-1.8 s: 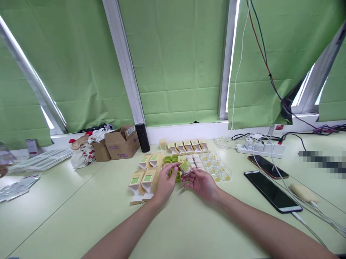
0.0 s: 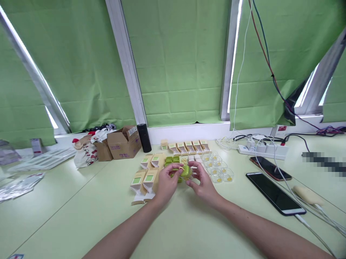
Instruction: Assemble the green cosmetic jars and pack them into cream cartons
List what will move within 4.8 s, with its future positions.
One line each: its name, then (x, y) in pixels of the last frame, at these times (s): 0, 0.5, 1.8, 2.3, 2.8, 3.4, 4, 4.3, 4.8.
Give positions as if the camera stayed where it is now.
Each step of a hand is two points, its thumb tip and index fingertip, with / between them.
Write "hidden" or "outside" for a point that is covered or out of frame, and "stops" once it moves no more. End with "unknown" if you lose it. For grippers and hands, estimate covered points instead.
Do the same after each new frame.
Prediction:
green square jar shell: (185, 170) (185, 171) (173, 164) (175, 165) (175, 165) (176, 167) (182, 169) (184, 167) (183, 171)
clear plastic jar cover: (191, 171) (192, 172) (225, 178) (238, 188) (232, 186) stops
pale pink inner jar: hidden hidden (178, 165) (179, 166) (179, 167) (180, 169) (187, 168) (189, 168) (188, 171)
left hand: (183, 168)/(183, 169) (183, 169)/(183, 170) (172, 159)/(169, 163) (173, 160)/(170, 163) (173, 162)/(171, 165) (175, 168)/(175, 168) (177, 165)/(177, 169) (177, 164)/(176, 166) (181, 168)/(181, 165)
right hand: (187, 181)/(188, 165) (186, 179)/(188, 164) (222, 179)/(222, 180) (242, 187)/(240, 189) (237, 176)/(233, 170) (188, 174)/(177, 167) (187, 173)/(185, 164) (185, 173)/(189, 166) (184, 177)/(189, 169)

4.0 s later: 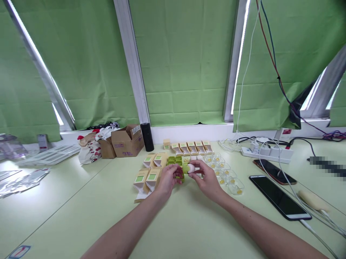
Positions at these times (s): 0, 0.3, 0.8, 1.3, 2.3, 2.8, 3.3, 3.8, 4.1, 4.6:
green square jar shell: (185, 169) (187, 167) (187, 171) (185, 173) (185, 171) (185, 171) (187, 169) (187, 168) (187, 168) (179, 163)
pale pink inner jar: (191, 168) (193, 168) (192, 171) (192, 172) (191, 171) (191, 171) (192, 169) (192, 167) (192, 167) (199, 161)
left hand: (181, 165)/(180, 169) (181, 164)/(180, 166) (185, 167)/(185, 165) (189, 171)/(189, 167) (188, 172)/(189, 166) (186, 172)/(190, 166) (189, 172)/(189, 165) (192, 172)/(189, 163) (191, 172)/(188, 164) (181, 164)/(178, 157)
right hand: (190, 173)/(189, 164) (189, 172)/(193, 166) (188, 177)/(193, 169) (188, 179)/(192, 166) (193, 175)/(187, 166) (193, 174)/(187, 167) (192, 173)/(190, 167) (190, 169)/(191, 167) (192, 168)/(191, 167) (202, 159)/(199, 161)

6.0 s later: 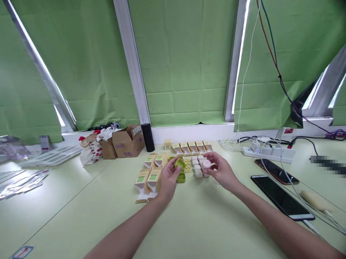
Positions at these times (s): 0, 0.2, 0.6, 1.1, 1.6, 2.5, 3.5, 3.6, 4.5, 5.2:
green square jar shell: (180, 164) (180, 164) (180, 165) (181, 165) (182, 165) (185, 166) (189, 167) (190, 167) (192, 169) (191, 169)
pale pink inner jar: (206, 165) (207, 172) (207, 177) (207, 179) (208, 178) hidden hidden hidden hidden hidden
left hand: (182, 166)/(179, 157) (182, 166)/(179, 158) (183, 166)/(180, 158) (183, 166)/(180, 158) (184, 167)/(181, 159) (188, 171)/(180, 162) (187, 167)/(190, 173) (187, 167)/(191, 174) (187, 171)/(188, 166) (185, 170)/(186, 170)
right hand: (203, 169)/(204, 158) (211, 176)/(206, 170) (217, 181)/(207, 178) (215, 180)/(209, 179) (215, 179)/(209, 177) (191, 174)/(189, 162) (192, 173)/(191, 163) (192, 173)/(191, 162) (191, 175)/(191, 163) (191, 176)/(189, 164)

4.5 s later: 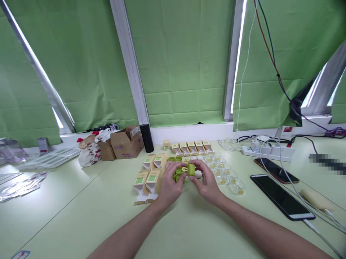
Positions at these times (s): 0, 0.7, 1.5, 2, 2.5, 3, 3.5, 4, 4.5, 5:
left hand: (186, 172)/(187, 167) (184, 171)/(185, 171) (184, 172)/(186, 173) (184, 173)/(186, 174) (186, 172)/(186, 170) (188, 175)/(186, 163) (187, 176)/(188, 164) (188, 178)/(190, 167) stops
right hand: (190, 176)/(190, 164) (190, 177)/(188, 164) (189, 178)/(188, 166) (190, 179)/(188, 167) (191, 173)/(188, 163) (193, 175)/(189, 161) (194, 175)/(189, 163) (195, 172)/(189, 172) (196, 172)/(190, 174) (196, 172)/(191, 175)

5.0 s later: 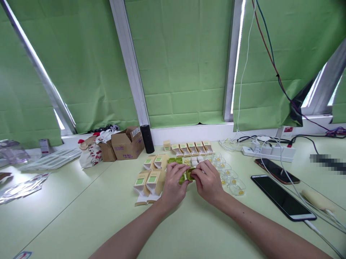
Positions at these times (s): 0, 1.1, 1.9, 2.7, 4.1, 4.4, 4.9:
green square jar shell: (190, 174) (188, 173) (185, 169) (178, 164) stops
left hand: (188, 178)/(191, 168) (187, 175)/(189, 166) (182, 173)/(185, 163) (179, 169)/(176, 158) (177, 163)/(173, 159) (172, 160)/(172, 165) (173, 160)/(173, 167)
right hand: (196, 172)/(192, 176) (196, 173)/(192, 177) (194, 173)/(191, 177) (195, 175)/(192, 177) (185, 191)/(188, 192) (184, 205)/(187, 207) (184, 205)/(186, 206)

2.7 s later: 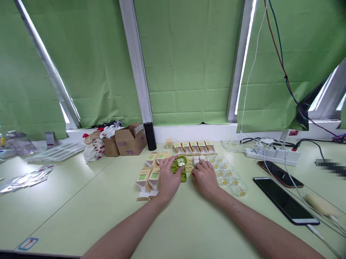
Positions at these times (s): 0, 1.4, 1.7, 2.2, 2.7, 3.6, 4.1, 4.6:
green square jar shell: (181, 162) (180, 161) (179, 159) (180, 160) (183, 174) (184, 186) stops
left hand: (182, 166)/(179, 156) (180, 161)/(176, 157) (176, 158)/(175, 163) (176, 157)/(176, 165) (184, 170)/(184, 176) (181, 190)/(180, 198) stops
right hand: (197, 174)/(194, 176) (187, 188)/(189, 190) (185, 202)/(188, 204) (186, 202)/(187, 204) (185, 204)/(188, 205) (184, 208)/(190, 211) stops

